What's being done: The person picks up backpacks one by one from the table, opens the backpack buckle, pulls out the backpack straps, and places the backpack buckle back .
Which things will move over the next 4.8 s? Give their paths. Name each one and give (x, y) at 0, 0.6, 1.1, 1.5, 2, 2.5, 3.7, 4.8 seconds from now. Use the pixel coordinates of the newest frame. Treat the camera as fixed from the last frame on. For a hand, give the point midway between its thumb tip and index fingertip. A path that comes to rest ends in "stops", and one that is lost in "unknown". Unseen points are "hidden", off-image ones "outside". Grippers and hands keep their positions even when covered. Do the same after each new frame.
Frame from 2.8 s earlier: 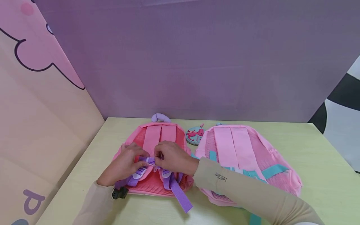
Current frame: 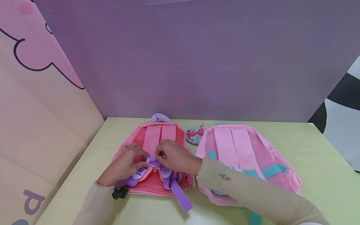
right hand: (164, 157) (173, 146) (164, 162) (158, 163) (158, 160) (157, 157) (161, 156) (163, 154)

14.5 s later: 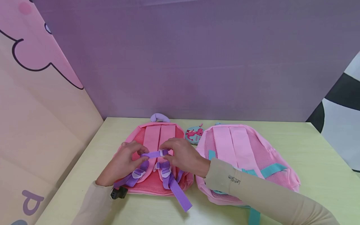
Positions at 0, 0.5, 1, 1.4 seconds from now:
left hand: (157, 156) (160, 150) (163, 150) (173, 148)
right hand: (169, 153) (184, 151) (192, 155) (196, 152)

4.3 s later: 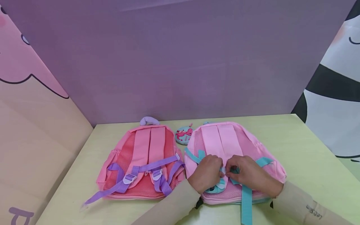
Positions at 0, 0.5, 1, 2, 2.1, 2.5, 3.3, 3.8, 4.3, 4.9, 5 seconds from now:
left hand: (228, 172) (226, 171) (226, 171) (227, 170) (228, 170) (228, 169) (227, 168) (228, 168) (227, 162) (226, 155) (225, 155)
right hand: (232, 172) (231, 172) (231, 172) (230, 171) (230, 171) (230, 170) (233, 170) (234, 171) (235, 171) (226, 158) (226, 158)

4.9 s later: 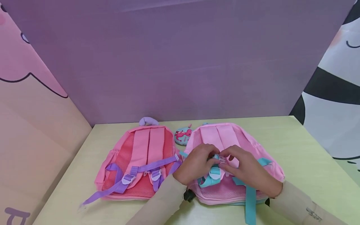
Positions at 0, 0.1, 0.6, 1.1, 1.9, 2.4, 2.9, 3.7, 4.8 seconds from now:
left hand: (225, 156) (224, 155) (221, 160) (220, 164) (223, 166) stops
right hand: (225, 159) (225, 159) (226, 164) (228, 166) (226, 168) (226, 169) stops

